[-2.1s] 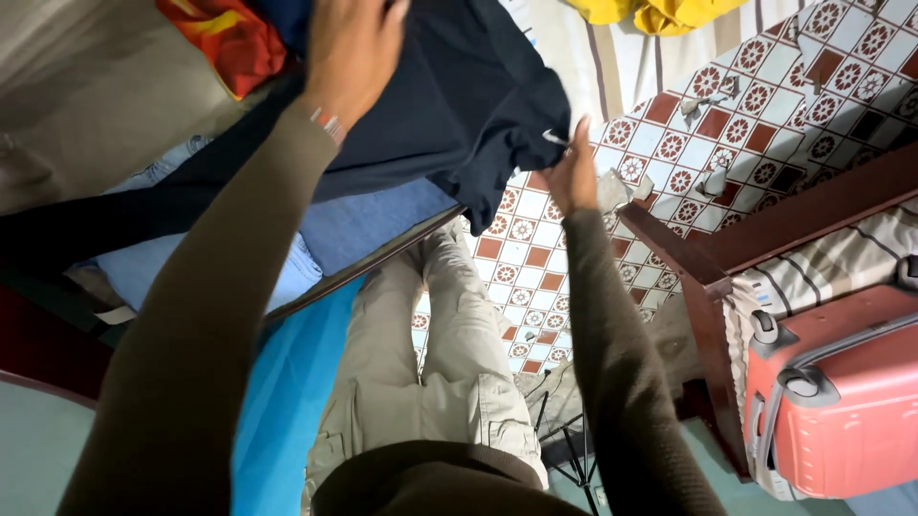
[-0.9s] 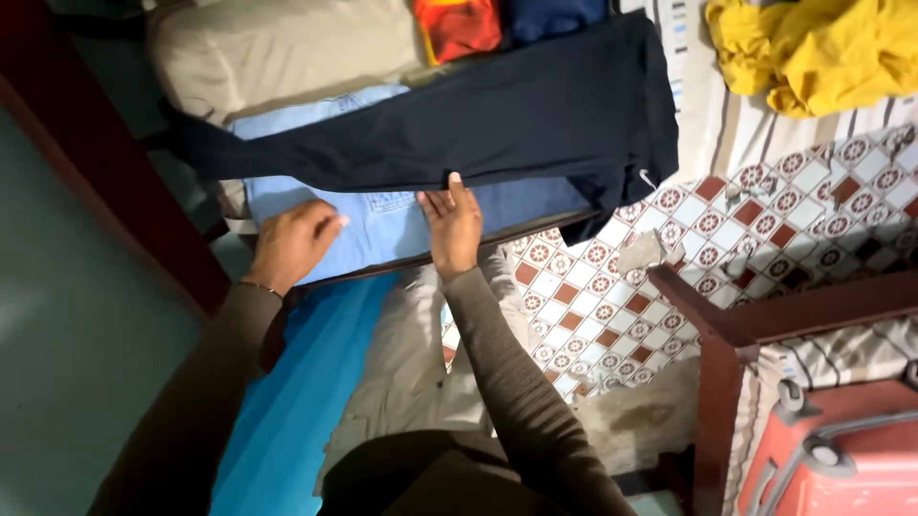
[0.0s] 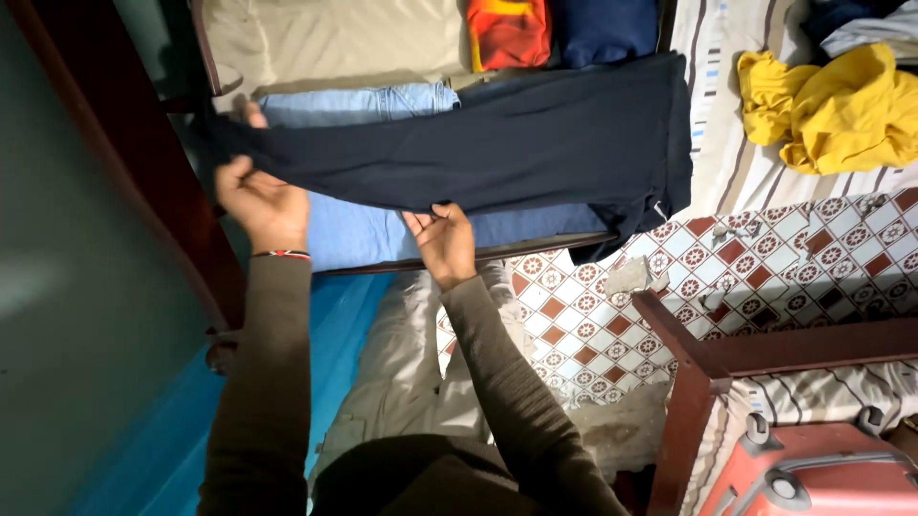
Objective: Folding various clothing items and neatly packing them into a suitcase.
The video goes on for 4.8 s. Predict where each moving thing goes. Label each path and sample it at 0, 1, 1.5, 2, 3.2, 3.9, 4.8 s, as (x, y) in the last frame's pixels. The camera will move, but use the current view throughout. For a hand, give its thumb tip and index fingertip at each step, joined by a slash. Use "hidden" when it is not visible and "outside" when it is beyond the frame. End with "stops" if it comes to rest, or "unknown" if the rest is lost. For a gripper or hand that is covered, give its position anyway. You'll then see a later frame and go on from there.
black Nike leggings: (473, 151) (492, 160) (481, 164) (485, 164) (391, 179) (402, 181) (487, 172)
left hand: (238, 153)/(233, 109) (323, 173)/(337, 189) (247, 166)/(245, 133) (241, 175)/(249, 216) (170, 201)/(142, 181) (180, 215)/(148, 212) (114, 295)/(165, 305)
right hand: (437, 203)/(428, 191) (434, 197)/(413, 185) (431, 204)/(412, 195) (320, 178)/(321, 138) (176, 175)/(113, 157) (233, 188)/(219, 143) (291, 176)/(308, 171)

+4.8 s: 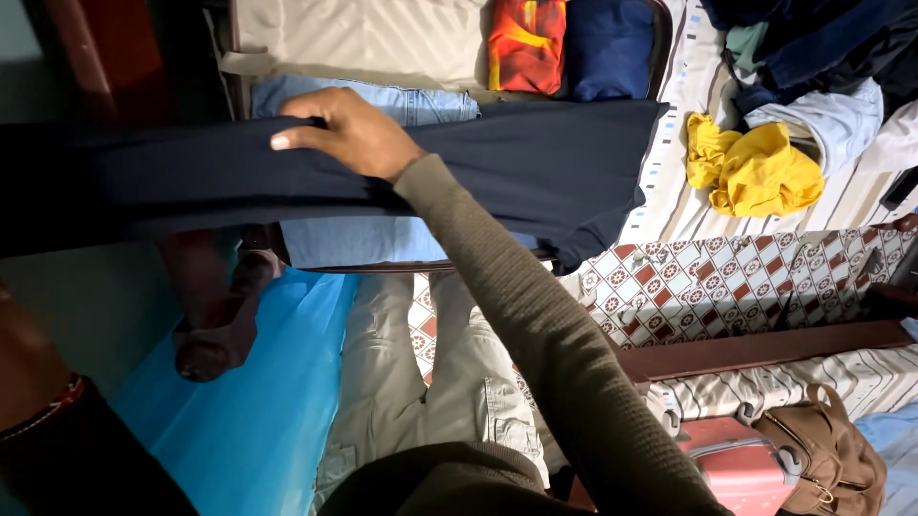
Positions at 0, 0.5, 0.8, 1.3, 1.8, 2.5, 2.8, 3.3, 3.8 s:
black Nike leggings: (473, 165) (439, 157) (452, 143) (499, 133) (461, 135) (421, 134) (416, 134) (415, 146) (425, 157)
left hand: outside/(57, 278) outside/(34, 254) (44, 177)/(88, 177) (546, 255)/(543, 237) (376, 169)/(363, 174) (369, 157)/(362, 149) (364, 162)/(359, 163) (343, 172)/(327, 163) (324, 162)/(311, 151)
right hand: (273, 144)/(289, 139) (230, 124)/(238, 107) (334, 135)/(341, 90) (656, 187)/(688, 177) (514, 115)/(509, 93) (436, 65)/(439, 49) (445, 53)/(443, 49) (389, 114)/(393, 81) (320, 123)/(340, 112)

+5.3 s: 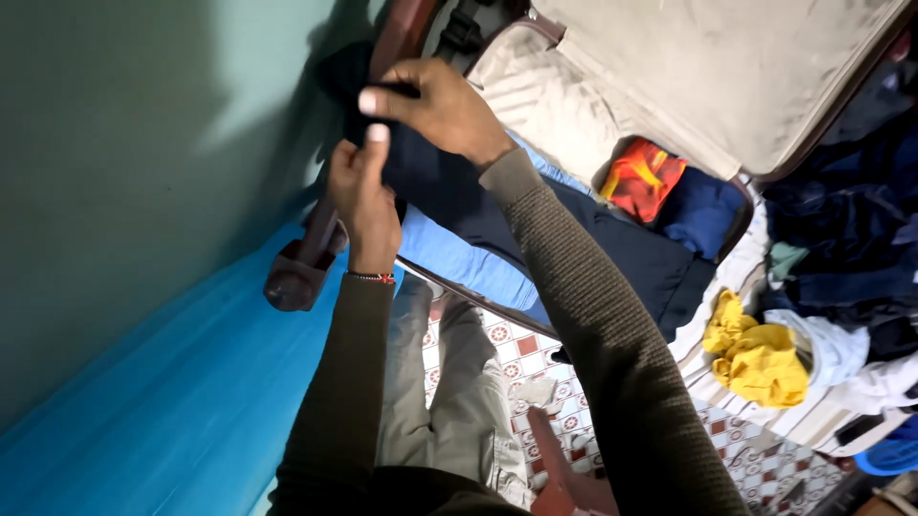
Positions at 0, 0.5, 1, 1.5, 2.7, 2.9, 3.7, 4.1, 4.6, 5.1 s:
black Nike leggings: (495, 222) (501, 214) (503, 224) (486, 223) (569, 264) (563, 265) (588, 275) (598, 282) (608, 285) (596, 275)
left hand: (354, 133)/(363, 135) (358, 129)/(367, 141) (356, 126)/(362, 133) (320, 141)/(328, 139) (578, 362)/(568, 357) (584, 366)/(568, 361) (586, 370)/(570, 354) (589, 392)/(574, 371) (581, 401)/(578, 384) (541, 407)/(536, 386)
right hand: (371, 91)/(391, 92) (404, 72)/(409, 69) (380, 93)/(392, 92) (397, 89)/(409, 84) (655, 371)/(663, 370) (646, 365)/(633, 350) (667, 392)/(665, 397) (680, 394)/(674, 396) (692, 404)/(684, 405) (668, 416)/(664, 420)

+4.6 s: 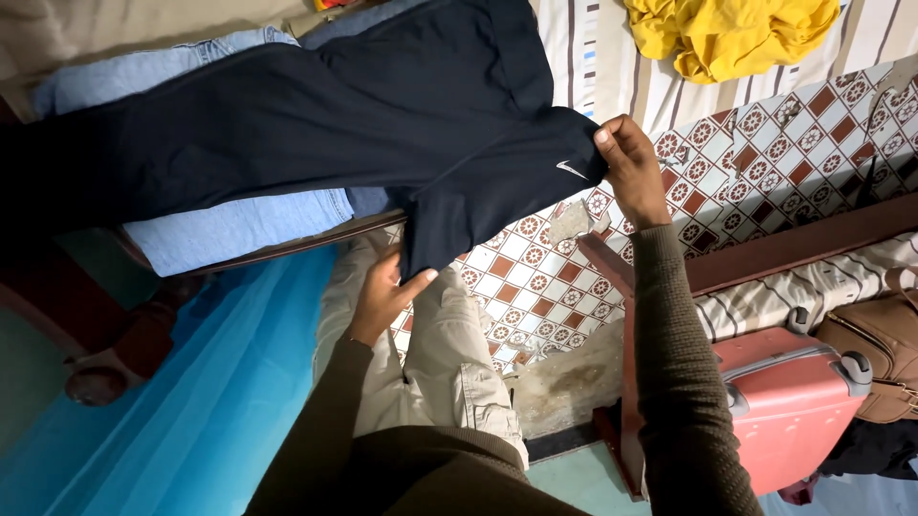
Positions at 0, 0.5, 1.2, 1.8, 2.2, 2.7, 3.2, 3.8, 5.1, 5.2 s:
black Nike leggings: (323, 122) (311, 123) (302, 141) (298, 133) (302, 128) (300, 129) (285, 132) (274, 143) (248, 145) (249, 147)
left hand: (429, 267)/(425, 247) (408, 304)/(399, 283) (353, 312)/(366, 282) (299, 175)/(283, 191) (305, 134)/(244, 89) (265, 79)/(273, 73) (280, 180)/(247, 159) (272, 206)/(278, 202) (272, 218)/(275, 205) (272, 218)/(278, 202)
right hand: (599, 131)/(596, 140) (584, 173)/(585, 181) (575, 189)/(561, 168) (507, 67)/(522, 59) (510, 44)/(527, 45) (521, 44)/(516, 42) (517, 81)/(532, 63) (305, 217)/(303, 134) (252, 69)/(248, 69) (236, 64)/(222, 54)

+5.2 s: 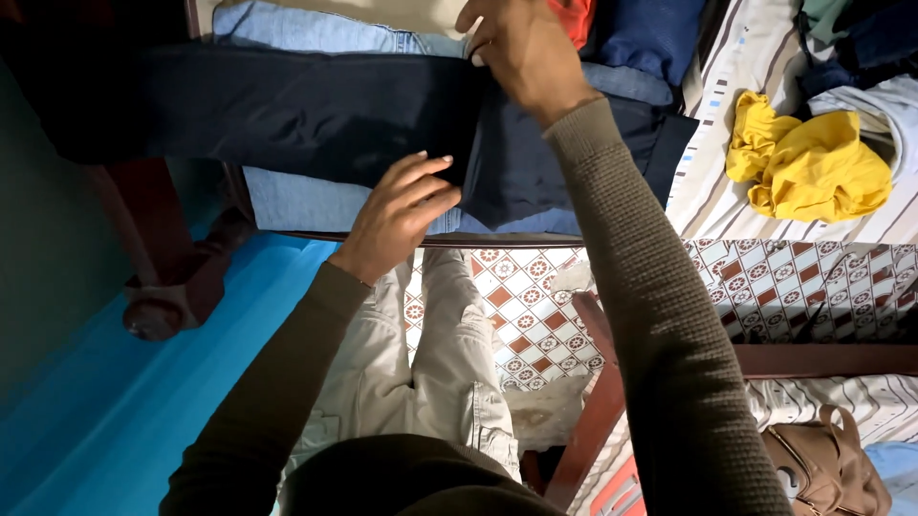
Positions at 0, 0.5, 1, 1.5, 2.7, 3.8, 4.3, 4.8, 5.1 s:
black Nike leggings: (430, 122) (436, 124) (436, 124) (512, 160) (485, 136) (356, 129) (496, 167) (540, 145) (558, 159)
left hand: (436, 203)/(455, 193) (434, 191)/(425, 175) (521, 116)/(537, 75) (594, 104)/(573, 90) (546, 282)/(575, 228) outside (470, 191)/(483, 106) (548, 277)/(584, 231) (516, 241)/(542, 217)
right hand: (476, 48)/(467, 31) (493, 33)/(485, 23) (551, 200)/(528, 218) (550, 238)/(539, 240) (719, 144)/(729, 146) (347, 155)/(384, 94) (375, 298)/(515, 135) (618, 179)/(603, 177) (679, 214)/(702, 178)

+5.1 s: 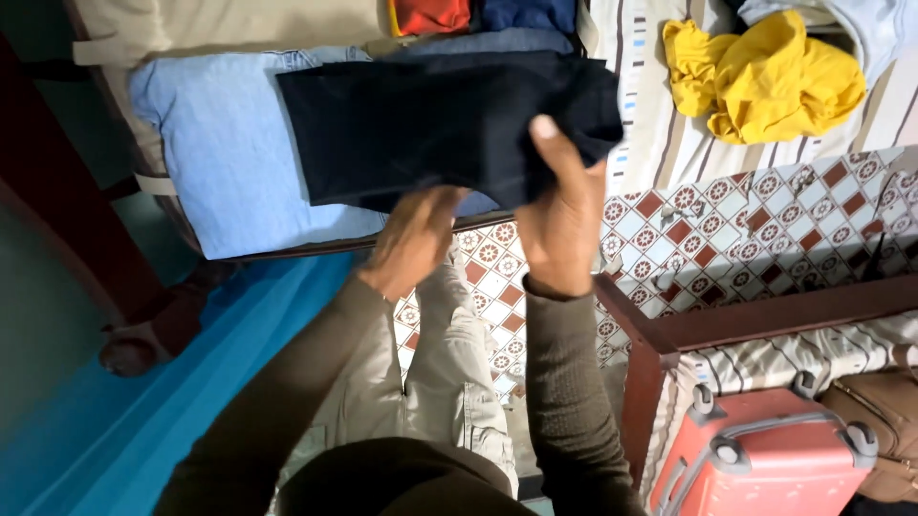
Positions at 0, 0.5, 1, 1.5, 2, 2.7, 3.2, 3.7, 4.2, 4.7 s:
black Nike leggings: (452, 126) (489, 127) (497, 122) (486, 122) (492, 116) (480, 127) (483, 135) (481, 129) (514, 121) (549, 138)
left hand: (446, 221)/(461, 190) (430, 183)/(417, 154) (446, 221)/(441, 189) (565, 168)/(583, 111) (546, 158)/(562, 127) (377, 124)/(338, 108) (394, 128)/(370, 138) (399, 123)/(400, 112) (448, 124)/(439, 94) (571, 144)/(567, 86)
right hand: (540, 127)/(558, 88) (642, 121)/(669, 88) (711, 108)/(712, 92) (698, 125)/(700, 106) (597, 125)/(617, 80) (581, 123)/(591, 116) (563, 125)/(575, 112) (508, 137)/(547, 81) (430, 199)/(468, 124) (566, 160)/(570, 142)

